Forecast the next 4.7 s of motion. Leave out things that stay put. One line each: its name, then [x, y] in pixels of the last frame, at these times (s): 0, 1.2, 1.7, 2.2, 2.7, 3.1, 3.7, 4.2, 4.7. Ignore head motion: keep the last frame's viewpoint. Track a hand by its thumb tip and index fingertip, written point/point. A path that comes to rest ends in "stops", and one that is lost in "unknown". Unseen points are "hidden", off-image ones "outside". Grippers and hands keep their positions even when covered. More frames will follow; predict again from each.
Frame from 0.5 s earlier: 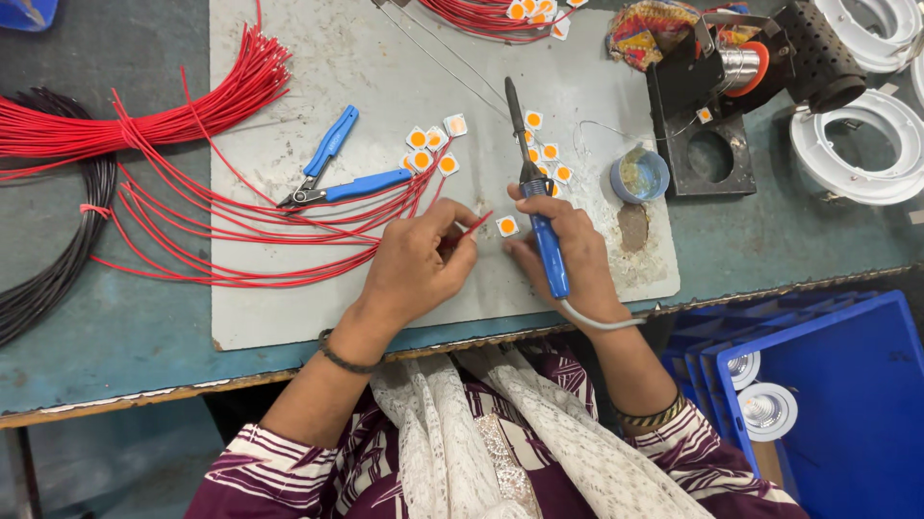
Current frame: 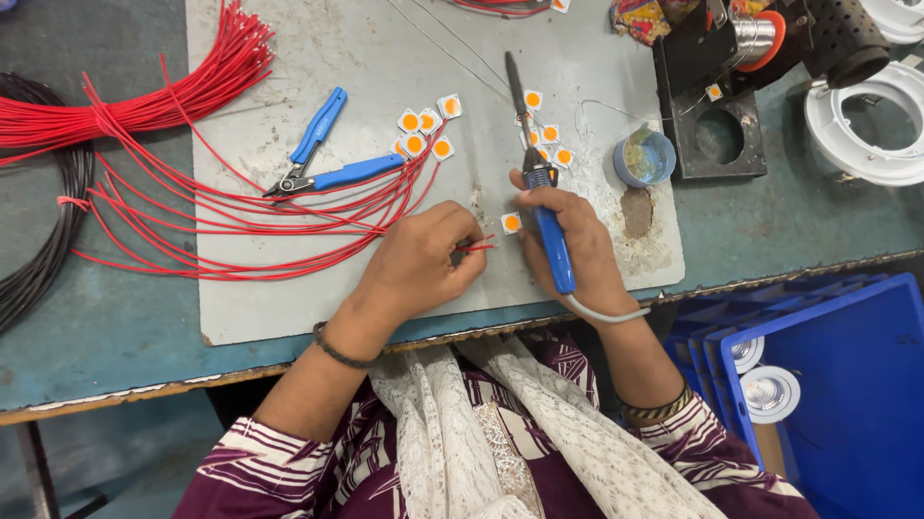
blue soldering iron: [543, 199] [691, 258] [695, 268] [644, 276] [634, 286] [635, 290] [629, 284] [651, 277] [599, 166]
white and orange LED chip: [511, 222] [509, 240] stops
red wire: [274, 231] [278, 237] [278, 235] [279, 235] [280, 236] [282, 236] [290, 236] [289, 236] [297, 243]
left hand: [478, 249]/[469, 241] [488, 263]/[494, 245] [491, 261]/[495, 241] [492, 259]/[495, 242] [494, 269]/[493, 244] [494, 273]/[489, 248] [491, 276]/[489, 253] [489, 274]/[487, 251] [486, 267]/[487, 251]
right hand: [523, 234]/[528, 198] [727, 244]/[702, 254] [728, 254]/[705, 261] [648, 262]/[645, 256] [624, 275]/[630, 269] [628, 279]/[634, 271] [610, 278]/[614, 269] [641, 266]/[644, 262] [583, 190]/[583, 160]

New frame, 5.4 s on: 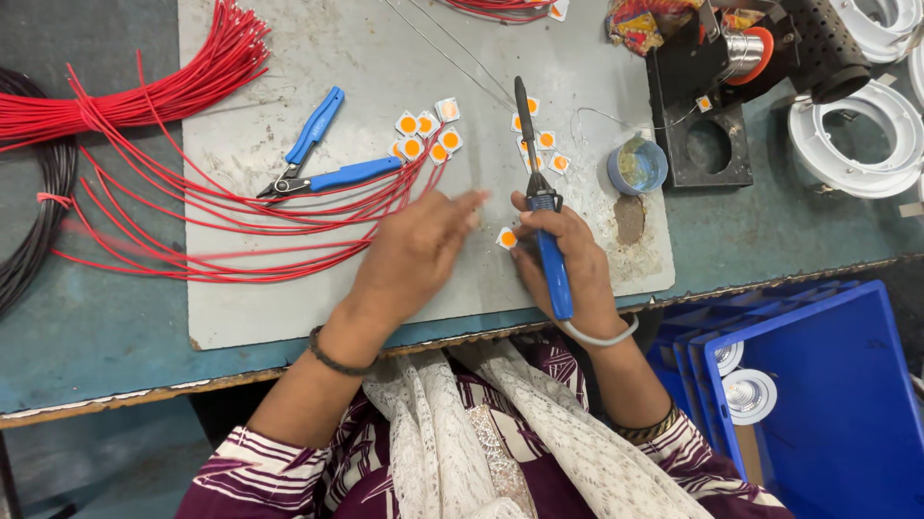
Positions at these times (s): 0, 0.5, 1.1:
blue soldering iron: [544, 216] [551, 234] [558, 244]
white and orange LED chip: [507, 238] [509, 253] [505, 260]
left hand: [474, 222]/[481, 195] [491, 269]/[486, 262] [491, 278]/[487, 263]
right hand: [515, 249]/[530, 212] [519, 266]/[536, 233] [529, 268]/[542, 239]

